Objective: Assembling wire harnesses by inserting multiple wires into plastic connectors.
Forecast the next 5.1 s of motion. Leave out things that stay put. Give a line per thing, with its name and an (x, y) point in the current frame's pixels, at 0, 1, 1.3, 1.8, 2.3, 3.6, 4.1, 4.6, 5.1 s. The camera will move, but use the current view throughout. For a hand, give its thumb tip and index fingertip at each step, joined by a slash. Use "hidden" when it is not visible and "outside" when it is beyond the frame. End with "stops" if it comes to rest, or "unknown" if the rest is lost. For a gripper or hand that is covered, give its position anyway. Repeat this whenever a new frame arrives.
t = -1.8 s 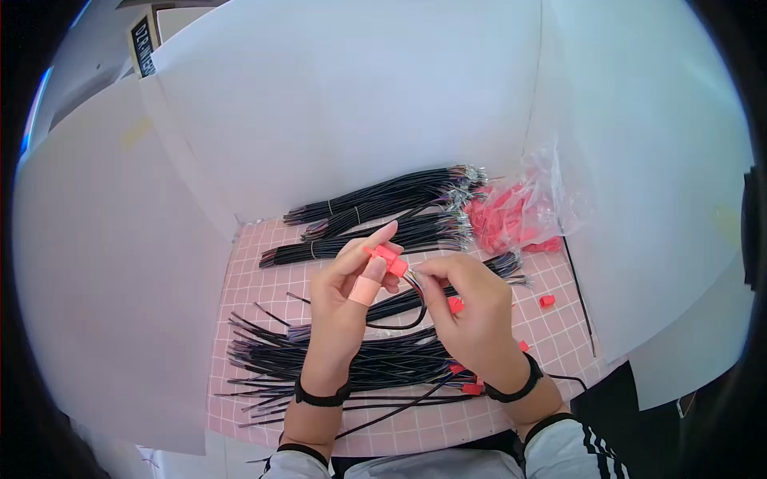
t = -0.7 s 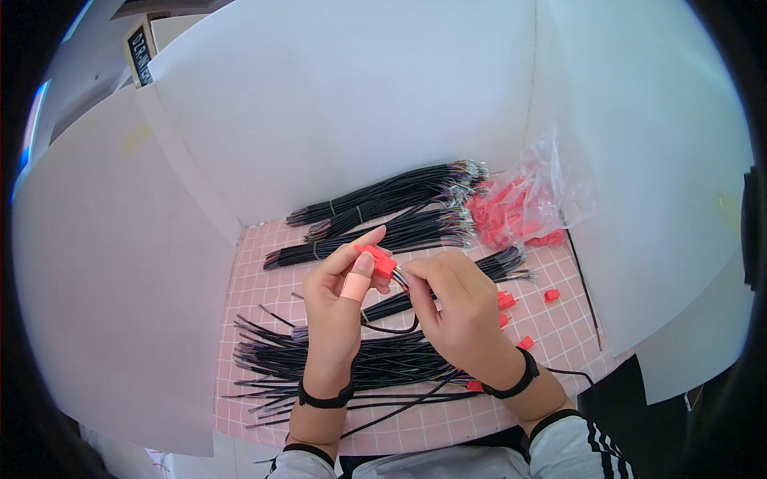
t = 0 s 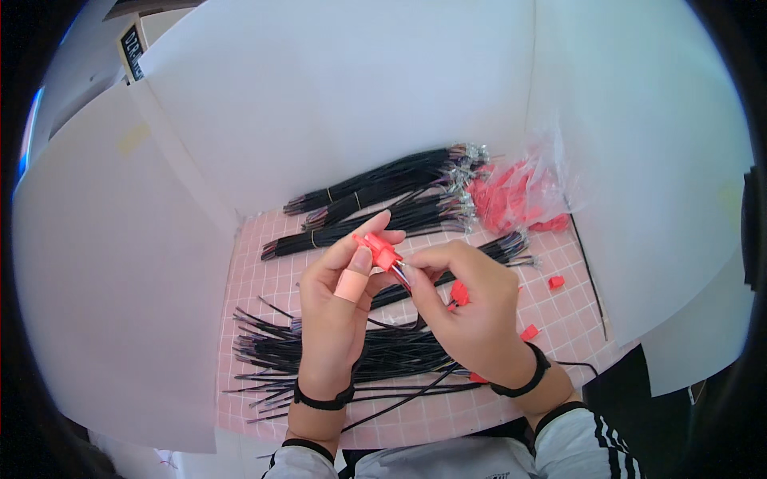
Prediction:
red plastic connector: (380, 250) (393, 261) (391, 259) (384, 257) (373, 262) (465, 224) (503, 304) hidden hidden
black multi-wire cable: (401, 327) (406, 328) (404, 314) (401, 313) (401, 311) (342, 301) (405, 330) hidden hidden
left hand: (365, 248)/(381, 216) (362, 255)/(393, 227) (368, 253)/(389, 225) (367, 252)/(377, 221) (359, 262)/(362, 224) (393, 277)/(409, 273) (380, 358)/(387, 343) (400, 344)/(401, 327) (355, 302)/(357, 292)
right hand: (415, 274)/(418, 263) (436, 291)/(434, 285) (438, 289)/(437, 283) (430, 283)/(430, 273) (427, 276)/(422, 266) (446, 244)/(459, 221) (500, 316)/(503, 300) (481, 270)/(477, 262) (482, 245)/(478, 239)

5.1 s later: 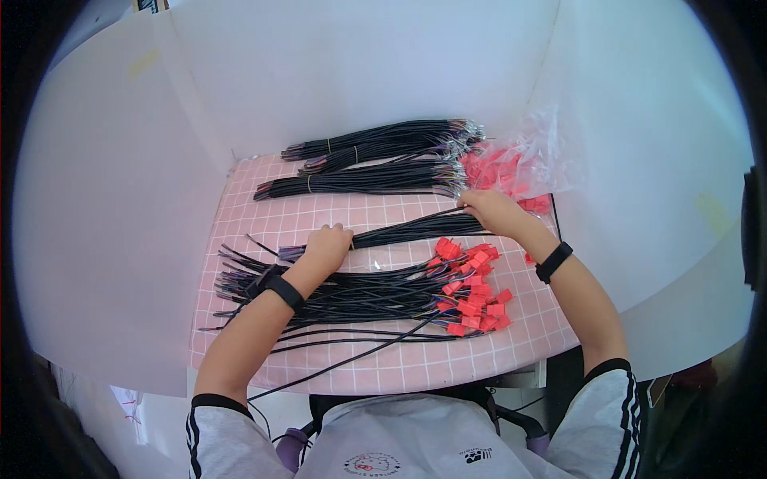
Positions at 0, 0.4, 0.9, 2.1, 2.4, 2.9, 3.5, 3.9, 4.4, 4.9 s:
red plastic connector: (530, 257) (530, 257) (530, 257) (501, 204) (483, 171) (479, 147) (464, 146) (460, 149) (449, 154) (446, 155)
black multi-wire cable: (419, 219) (439, 146) (392, 255) (371, 264) (335, 299) (380, 262) hidden hidden hidden hidden
thin banded bundle of black cables: (389, 235) (386, 229) (342, 223) stops
left hand: (340, 251)/(344, 242) (323, 233)/(326, 200) (451, 196)/(447, 177) (457, 252)/(472, 231) (440, 200)/(446, 196) (439, 187)/(438, 187) (440, 195)/(439, 192) (440, 191)/(437, 196) (437, 192)/(432, 197) (433, 192)/(432, 191)
right hand: (469, 211)/(465, 205) (551, 151)/(544, 138) (427, 253)/(415, 248) (496, 210)/(492, 195) (479, 181)/(473, 156) (481, 158)/(480, 138) (476, 153)/(465, 140) (472, 156)/(459, 137) (460, 162)/(448, 139) (456, 164)/(449, 142)

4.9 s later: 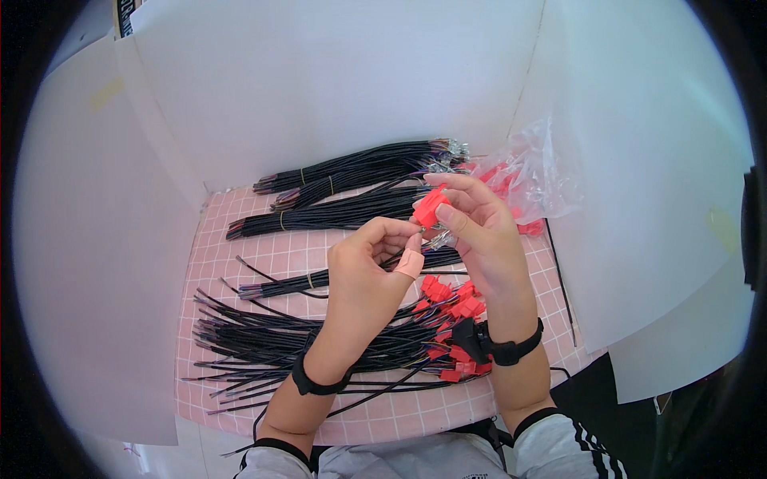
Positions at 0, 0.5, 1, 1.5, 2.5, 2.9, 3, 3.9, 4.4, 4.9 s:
red plastic connector: (430, 208) (425, 213) (405, 194) (364, 191) (363, 220) (355, 223) (351, 222) (345, 226) (355, 227) (357, 220)
black multi-wire cable: hidden (403, 275) (395, 259) (367, 276) (371, 292) (373, 288) (373, 287) (380, 270) (382, 274) (376, 267)
left hand: (416, 239)/(415, 237) (414, 237)/(414, 238) (402, 221)/(396, 209) (373, 205)/(371, 178) (371, 206)/(383, 206) (363, 196)/(377, 211) (358, 192)/(375, 208) (356, 192)/(373, 210) (365, 199)/(383, 208) (374, 203)/(381, 200)
right hand: (442, 206)/(433, 178) (436, 213)/(425, 187) (424, 217)/(419, 209) (430, 211)/(422, 210) (423, 234)/(424, 222) (425, 233)/(432, 213) (430, 228)/(436, 208) (419, 240)/(424, 225) (414, 244)/(414, 235) (408, 237)/(408, 230)

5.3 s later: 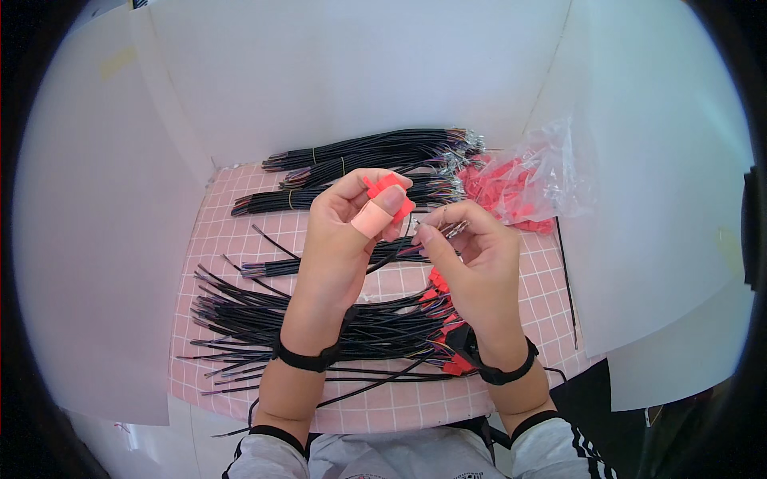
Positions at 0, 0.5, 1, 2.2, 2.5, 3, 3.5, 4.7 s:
red plastic connector: (393, 196) (400, 201) (389, 196) (375, 184) (384, 193) (394, 200) (375, 188) (394, 199)
black multi-wire cable: (383, 262) (388, 277) (380, 261) (373, 272) (379, 278) (384, 275) (376, 263) (393, 276)
left hand: (397, 187)/(402, 180) (408, 195)/(410, 184) (396, 188)/(399, 171) (367, 170)/(381, 155) (377, 179)/(387, 174) (385, 181)/(397, 181) (379, 177)/(380, 172) (399, 190)/(396, 182)
right hand: (426, 229)/(425, 224) (425, 232)/(425, 226) (418, 233)/(414, 226) (460, 201)/(452, 195) (454, 209)/(445, 210) (438, 224)/(434, 225) (445, 208)/(441, 193) (445, 218)/(446, 200)

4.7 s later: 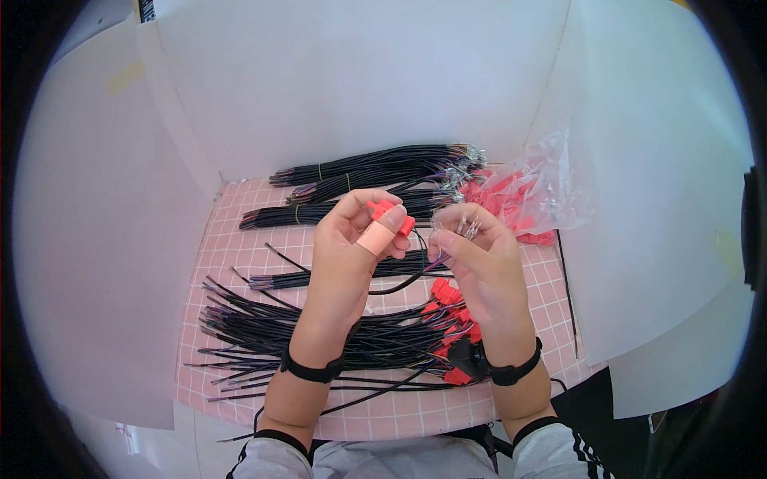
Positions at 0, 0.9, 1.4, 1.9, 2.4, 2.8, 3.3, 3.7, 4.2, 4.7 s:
left hand: (398, 210)/(396, 202) (412, 225)/(398, 207) (412, 228)/(401, 205) (405, 219)/(398, 199) (415, 226)/(407, 198) (390, 207)/(385, 185) (400, 217)/(400, 196) (410, 222)/(407, 201) (405, 216)/(399, 195) (407, 225)/(398, 198)
right hand: (442, 235)/(443, 218) (431, 245)/(429, 240) (429, 245)/(432, 241) (431, 247)/(437, 237) (421, 246)/(427, 242) (439, 232)/(440, 225) (433, 251)/(431, 248) (433, 253)/(433, 248) (445, 229)/(442, 224) (431, 244)/(434, 241)

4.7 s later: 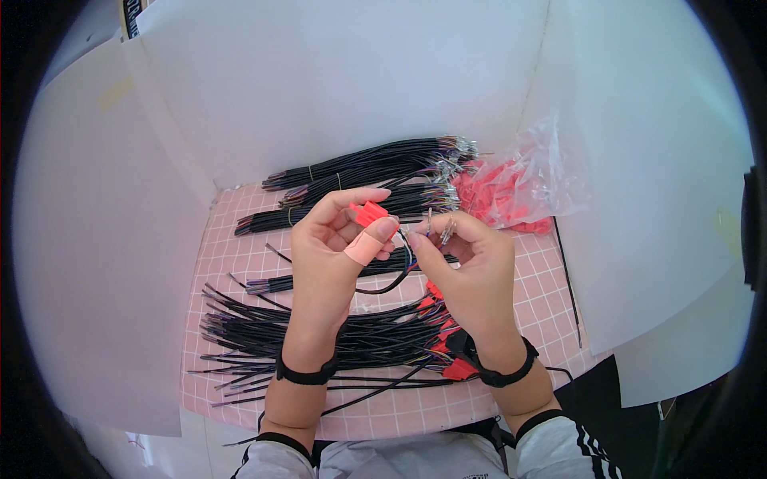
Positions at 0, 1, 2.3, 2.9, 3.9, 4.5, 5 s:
left hand: (387, 220)/(379, 193) (399, 227)/(388, 199) (372, 206)/(373, 196) (390, 217)/(388, 200) (392, 218)/(385, 201) (393, 218)/(384, 196) (369, 203)/(370, 188)
right hand: (415, 238)/(418, 235) (414, 238)/(422, 230) (425, 238)/(435, 224) (426, 255)/(433, 247) (420, 246)/(428, 239) (413, 238)/(418, 225) (420, 228)/(417, 227)

